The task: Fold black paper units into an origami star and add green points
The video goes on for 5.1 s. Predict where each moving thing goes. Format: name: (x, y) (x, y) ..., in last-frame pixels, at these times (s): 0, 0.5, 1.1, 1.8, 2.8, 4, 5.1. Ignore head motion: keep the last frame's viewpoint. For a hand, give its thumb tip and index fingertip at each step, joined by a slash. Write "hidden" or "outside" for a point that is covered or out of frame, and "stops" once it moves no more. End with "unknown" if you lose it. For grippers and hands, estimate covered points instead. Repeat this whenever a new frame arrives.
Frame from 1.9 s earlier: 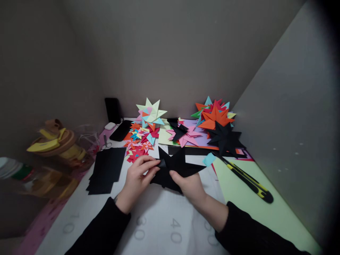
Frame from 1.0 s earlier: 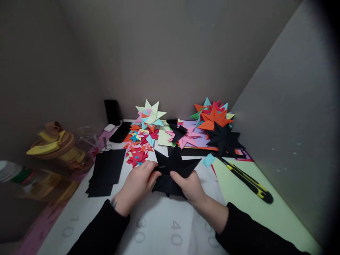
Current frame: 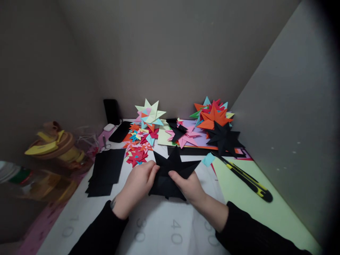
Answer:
black origami star: (171, 173) (172, 170) (169, 170) (171, 169) (171, 168) (162, 172) (155, 184)
left hand: (157, 166)/(154, 175) (156, 167)/(154, 172) (156, 167)/(154, 173) (151, 162)/(149, 165) (153, 164)/(153, 163) (156, 167)/(147, 158) (153, 177)/(149, 156)
right hand: (170, 172)/(170, 163) (172, 169)/(172, 160) (175, 166)/(172, 170) (172, 166)/(176, 170) (173, 168)/(174, 159) (178, 168)/(170, 163) (172, 196)/(158, 179)

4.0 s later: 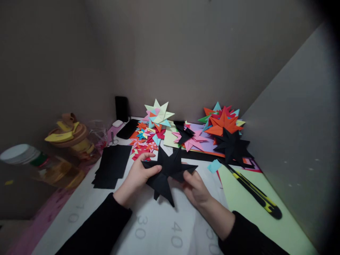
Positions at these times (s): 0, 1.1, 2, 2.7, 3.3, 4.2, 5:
black origami star: (168, 171) (160, 183) (194, 162) (195, 162) (175, 162) (170, 171) (167, 173)
folded black paper unit: (185, 135) (185, 135) (186, 133) (170, 122) (156, 170) (156, 173) (156, 177)
left hand: (162, 166)/(154, 157) (158, 176)/(156, 155) (195, 130)/(188, 124) (179, 116)/(174, 117) (149, 161)/(146, 158) (151, 162)/(147, 158) (155, 165)/(150, 164)
right hand: (184, 170)/(176, 164) (177, 197)/(164, 178) (199, 187)/(194, 160) (200, 186)/(195, 160) (181, 185)/(175, 160) (182, 192)/(169, 169) (179, 194)/(167, 172)

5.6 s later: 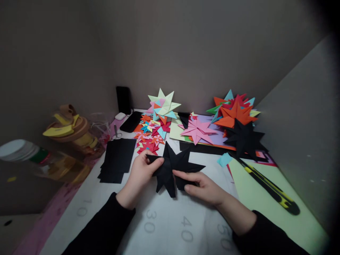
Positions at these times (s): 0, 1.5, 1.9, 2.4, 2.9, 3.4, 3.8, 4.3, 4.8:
left hand: (163, 159)/(154, 159) (156, 159)/(159, 155) (155, 164)/(155, 164) (157, 158)/(154, 156) (160, 164)/(162, 157) (164, 172)/(164, 171) (160, 162)/(156, 166) (161, 158)/(154, 154) (162, 157)/(158, 156)
right hand: (184, 189)/(173, 172) (187, 188)/(175, 167) (187, 192)/(174, 171) (188, 194)/(174, 173) (189, 193)/(174, 173) (188, 193)/(172, 175) (189, 194)/(173, 174) (186, 195)/(172, 174) (186, 191)/(175, 170)

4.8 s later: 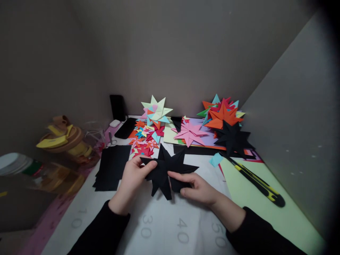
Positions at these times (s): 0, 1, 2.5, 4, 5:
black origami star: (169, 171) (161, 182) (193, 174) (189, 149) (174, 166)
folded black paper unit: (177, 123) (177, 123) (180, 123) (157, 174) (158, 167)
left hand: (156, 161)/(152, 160) (156, 176)/(152, 161) (189, 110)/(186, 110) (159, 160)/(157, 162) (150, 159)/(147, 155)
right hand: (180, 193)/(168, 173) (192, 188)/(169, 185) (221, 174)/(189, 170) (193, 167)/(189, 147) (188, 185)/(176, 166)

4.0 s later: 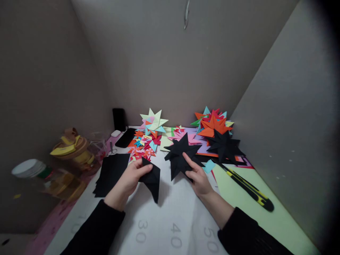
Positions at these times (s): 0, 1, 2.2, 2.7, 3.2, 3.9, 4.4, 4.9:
black origami star: (182, 156) (168, 171) (166, 176) stops
left hand: (154, 166)/(152, 168) (146, 165)/(144, 162) (153, 170)/(150, 166) (150, 168)/(148, 165) (153, 170)/(148, 167) (153, 170)/(151, 165) (151, 170)/(148, 161) (150, 170)/(149, 172)
right hand: (185, 173)/(183, 154) (180, 189)/(169, 172) (178, 193)/(166, 175) (177, 195)/(166, 176) (175, 198)/(165, 177) (177, 196)/(165, 176) (177, 195)/(166, 175) (175, 198)/(164, 178)

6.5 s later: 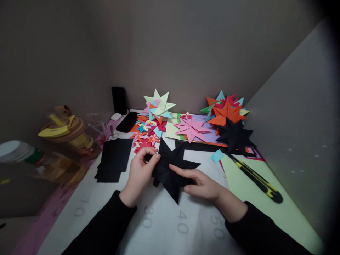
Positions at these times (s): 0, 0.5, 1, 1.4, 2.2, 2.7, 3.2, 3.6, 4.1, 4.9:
folded black paper unit: (160, 170) (161, 171) (161, 166) (162, 166) (162, 164) (161, 163) (161, 164) (161, 165) (160, 166) (162, 163)
left hand: (157, 154)/(156, 157) (159, 154)/(154, 149) (158, 158)/(156, 152) (155, 158)/(156, 157) (153, 159)/(150, 156) (153, 158)/(152, 158) (154, 164)/(151, 160) (151, 163)/(152, 158) (153, 158)/(149, 156) (156, 158)/(160, 153)

